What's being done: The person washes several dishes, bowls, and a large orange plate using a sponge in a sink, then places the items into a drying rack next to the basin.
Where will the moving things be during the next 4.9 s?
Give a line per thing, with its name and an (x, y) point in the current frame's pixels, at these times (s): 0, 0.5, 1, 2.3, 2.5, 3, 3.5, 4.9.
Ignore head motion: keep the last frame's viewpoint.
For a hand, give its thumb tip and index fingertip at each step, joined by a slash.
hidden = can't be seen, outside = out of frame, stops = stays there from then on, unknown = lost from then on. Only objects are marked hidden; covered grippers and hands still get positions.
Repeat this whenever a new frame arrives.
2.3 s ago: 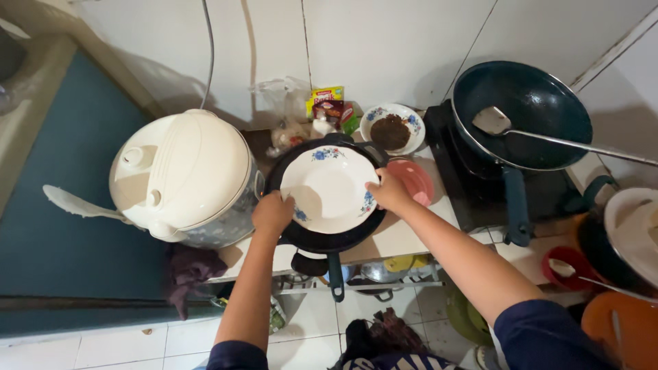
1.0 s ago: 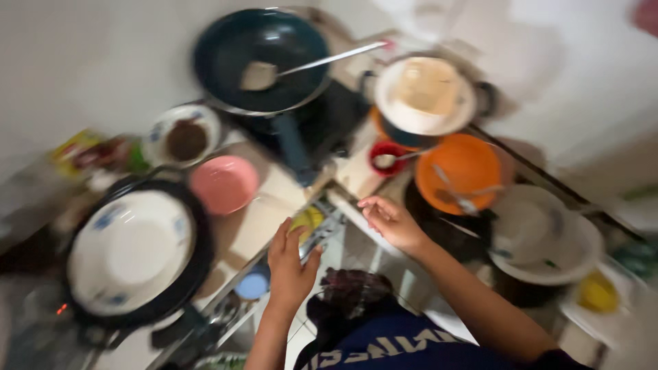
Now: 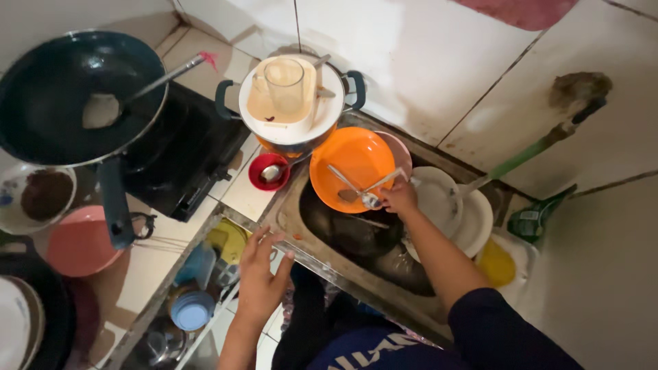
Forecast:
orange plastic bowl: (352, 170) (365, 176) (413, 173) (453, 216) (437, 212) (411, 192) (403, 202) (395, 208)
yellow sponge: (496, 263) (496, 263) (496, 263) (496, 263) (496, 263) (490, 256) (420, 174) (383, 158)
metal spoon: (356, 189) (369, 194) (391, 202) (383, 220) hidden hidden hidden hidden
metal fork: (369, 187) (382, 191) (394, 174) hidden hidden hidden hidden hidden
left hand: (291, 254)/(283, 237) (331, 219)/(324, 196) (356, 215)/(353, 196) (419, 221)/(424, 231) (414, 223)/(413, 215) (376, 202)/(380, 180) (376, 207)/(376, 190) (354, 187)/(366, 180)
right hand: (375, 186)/(382, 192) (395, 183)/(394, 180) (445, 185)/(447, 185) (496, 239)/(486, 237) (476, 246)/(463, 247) (481, 263)/(497, 248) (408, 183)/(422, 166) (377, 161)/(386, 146)

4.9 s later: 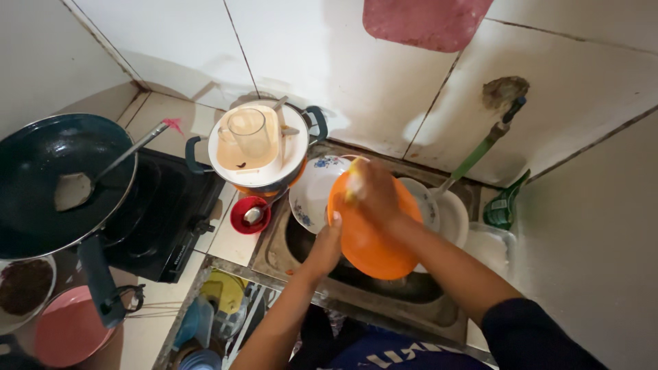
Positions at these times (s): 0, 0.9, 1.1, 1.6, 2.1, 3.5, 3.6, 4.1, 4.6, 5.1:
orange plastic bowl: (375, 226) (378, 206) (359, 209) (361, 206) (372, 214) (347, 198) (340, 197) (363, 204) (356, 218) (353, 197)
yellow sponge: (354, 182) (350, 199) (371, 225) (347, 222) (417, 213) (358, 227) (382, 210) (354, 217) (370, 192) (343, 237)
left hand: (335, 213)/(345, 203) (339, 194)/(343, 196) (326, 199)/(327, 185) (321, 195)/(325, 187) (324, 185)/(324, 186) (303, 190)/(320, 189) (296, 190)/(315, 183) (329, 187)/(347, 189) (344, 191)/(358, 207) (305, 185)/(321, 177)
right hand: (351, 184)/(356, 168) (350, 208)/(350, 192) (370, 223)/(367, 205) (352, 249)/(344, 220) (396, 226)/(388, 209) (360, 236)/(361, 224) (376, 221)/(378, 209) (351, 227)/(353, 217) (360, 191)/(367, 180) (347, 233)/(347, 222)

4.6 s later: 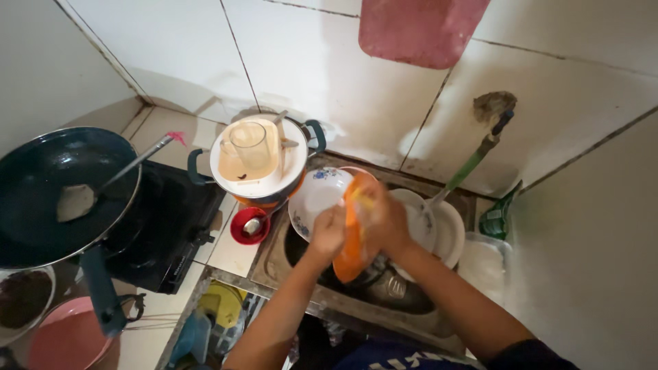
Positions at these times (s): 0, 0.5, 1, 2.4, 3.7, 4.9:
orange plastic bowl: (354, 228) (351, 208) (367, 242) (360, 232) (356, 242) (385, 232)
yellow sponge: (363, 199) (338, 235) (387, 193) (376, 247) hidden (363, 223)
left hand: (342, 202)/(356, 218) (303, 197)/(320, 189) (337, 212)/(350, 221) (329, 200)/(348, 217) (345, 215)/(350, 236) (346, 209)/(363, 215)
right hand: (357, 202)/(364, 192) (344, 243)/(344, 232) (388, 189)/(384, 185) (369, 222)/(368, 214) (368, 204)/(371, 203) (369, 229)/(372, 223)

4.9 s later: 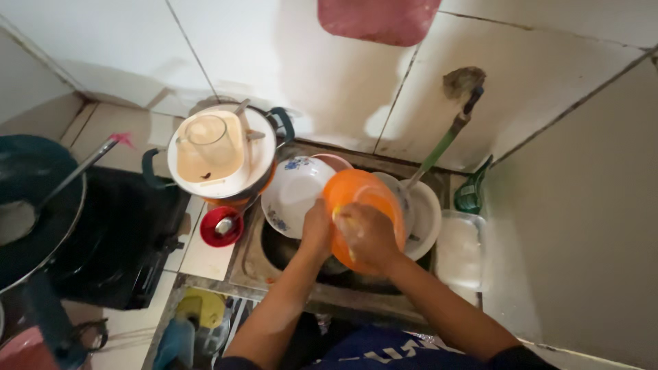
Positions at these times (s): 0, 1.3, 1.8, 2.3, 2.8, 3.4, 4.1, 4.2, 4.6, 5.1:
orange plastic bowl: (363, 218) (335, 206) (359, 202) (402, 199) (399, 187) (392, 203) (422, 210) (408, 211) (372, 194) (387, 217)
yellow sponge: (339, 214) hidden hidden (465, 246) stops
left hand: (321, 198)/(339, 203) (292, 197)/(313, 199) (306, 191)/(326, 185) (359, 198)/(369, 199) (355, 182)/(368, 176) (348, 193)/(358, 194) (390, 181)/(392, 180) (378, 185)/(380, 180) (338, 168)/(345, 178) (394, 255)/(390, 247)
right hand: (346, 218)/(349, 211) (397, 156)/(398, 167) (395, 171)/(380, 177) (445, 174)/(426, 174) (442, 182)/(428, 177) (437, 188)/(421, 185) (470, 199)/(449, 194) (457, 198)/(437, 193) (409, 180)/(395, 178) (425, 194)/(403, 193)

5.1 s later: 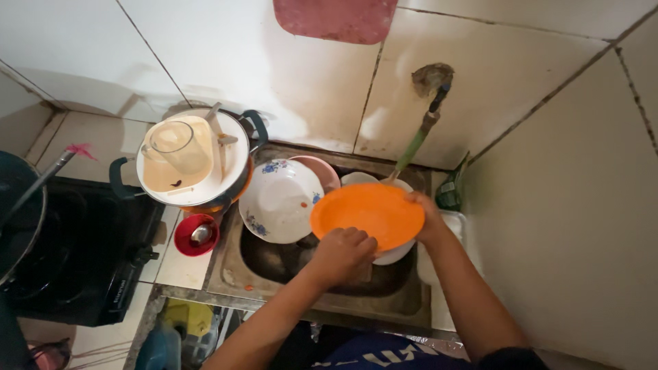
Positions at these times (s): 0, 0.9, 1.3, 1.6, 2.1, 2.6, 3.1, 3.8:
orange plastic bowl: (367, 217) (365, 199) (345, 183) (364, 189) (382, 208) (362, 208) (357, 200) (340, 208)
left hand: (373, 256)/(368, 248) (330, 212)/(337, 207) (314, 201)/(318, 191) (331, 204)/(319, 186) (370, 189)/(356, 167) (363, 209)/(350, 179) (332, 227)/(334, 210) (324, 235)/(330, 227)
right hand: (406, 192)/(384, 191) (412, 180)/(393, 176) (378, 187)/(361, 184) (399, 192)/(387, 188) (414, 211)/(403, 208) (403, 205)/(392, 200) (392, 188)/(386, 181) (362, 218)/(364, 192)

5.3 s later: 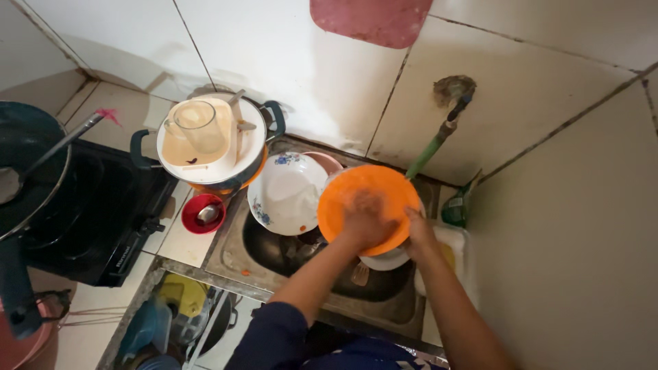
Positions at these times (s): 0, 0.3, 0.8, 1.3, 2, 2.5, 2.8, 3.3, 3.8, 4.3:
orange plastic bowl: (369, 209) (379, 213) (378, 209) (394, 199) (362, 209) (346, 204) (342, 196) (369, 202) (368, 215) (376, 223)
left hand: (393, 220)/(373, 191) (363, 188)/(354, 162) (377, 196)/(375, 168) (367, 227)/(361, 201) (336, 229)/(338, 215) (324, 225)/(321, 208) (324, 218)/(318, 201) (337, 218)/(339, 208) (391, 231)/(374, 201) (379, 190)/(371, 162)
right hand: (410, 206)/(399, 205) (414, 216)/(403, 214) (418, 213)/(407, 207) (428, 205)/(421, 200) (388, 199)/(398, 176) (361, 230)/(364, 206) (351, 240)/(347, 226) (402, 210)/(387, 205) (404, 220)/(394, 216) (409, 234)/(397, 227)

